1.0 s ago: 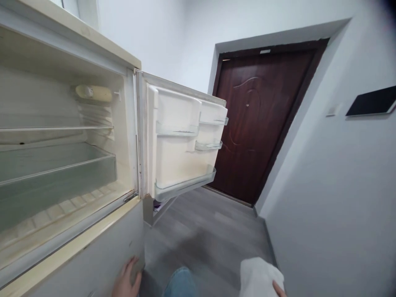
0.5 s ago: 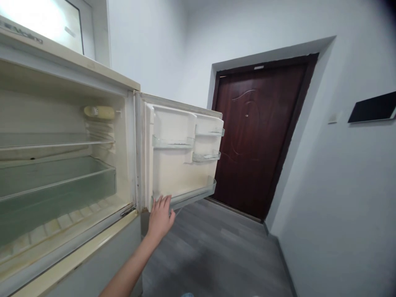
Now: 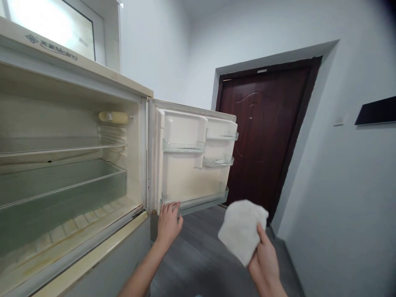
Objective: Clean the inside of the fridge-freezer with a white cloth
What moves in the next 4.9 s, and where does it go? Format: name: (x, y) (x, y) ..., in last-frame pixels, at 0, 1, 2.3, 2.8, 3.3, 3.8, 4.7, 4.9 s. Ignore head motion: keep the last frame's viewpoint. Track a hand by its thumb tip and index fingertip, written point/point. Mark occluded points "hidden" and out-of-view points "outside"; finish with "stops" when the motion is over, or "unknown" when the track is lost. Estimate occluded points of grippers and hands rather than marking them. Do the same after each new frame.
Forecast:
white cloth: (243, 230) hidden (189, 137) (195, 136) (165, 138) (189, 125) (185, 125) (182, 136)
fridge door with clear shelves: (195, 162) (202, 162) (203, 161) stops
left hand: (179, 214)/(181, 203) (171, 223)/(175, 209) (168, 223)/(173, 211) stops

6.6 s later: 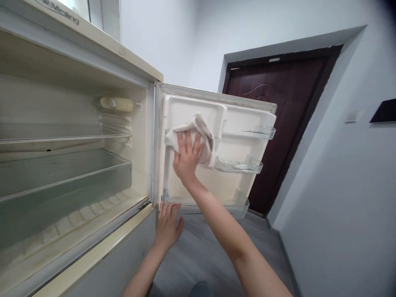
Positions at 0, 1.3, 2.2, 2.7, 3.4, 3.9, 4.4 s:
white cloth: (193, 137) (299, 83) (237, 124) (246, 109) (265, 75) (237, 107) (257, 116)
right hand: (177, 152)/(177, 133) (308, 77)/(312, 68) (240, 126)/(234, 128) unknown

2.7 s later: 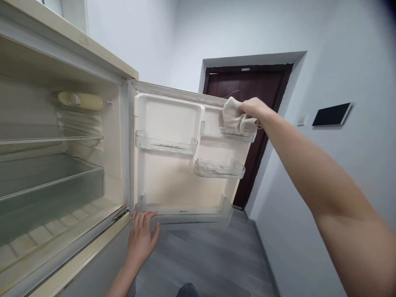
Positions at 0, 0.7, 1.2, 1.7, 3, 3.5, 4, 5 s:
white cloth: (221, 112) (234, 83) (213, 110) (231, 119) (230, 129) (231, 127) (299, 112) (237, 129)

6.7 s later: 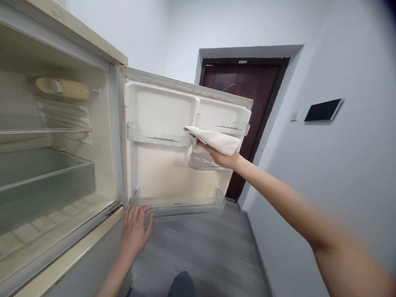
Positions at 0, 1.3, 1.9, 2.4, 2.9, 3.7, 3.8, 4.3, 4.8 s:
white cloth: (215, 139) (202, 154) (218, 160) (207, 160) (218, 148) (223, 144) (205, 142) (206, 144) (210, 153)
right hand: (207, 149)/(198, 137) (205, 154)/(199, 155) (223, 155)/(225, 158) (215, 159)/(210, 162) (227, 138)/(223, 134) (220, 150)/(218, 141) (209, 153)/(204, 140) (212, 150)/(204, 138) (215, 154)/(212, 154)

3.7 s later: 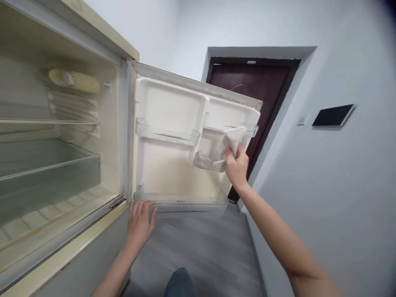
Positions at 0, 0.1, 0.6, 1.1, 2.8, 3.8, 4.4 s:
white cloth: (230, 144) (212, 141) (212, 143) (215, 152) (258, 165) (194, 193) (215, 179)
right hand: (227, 150)/(225, 140) (216, 152)/(210, 139) (218, 150)/(210, 137) (220, 153)/(217, 154) (253, 173)/(258, 163) (206, 187)/(202, 184) (223, 174)/(223, 161)

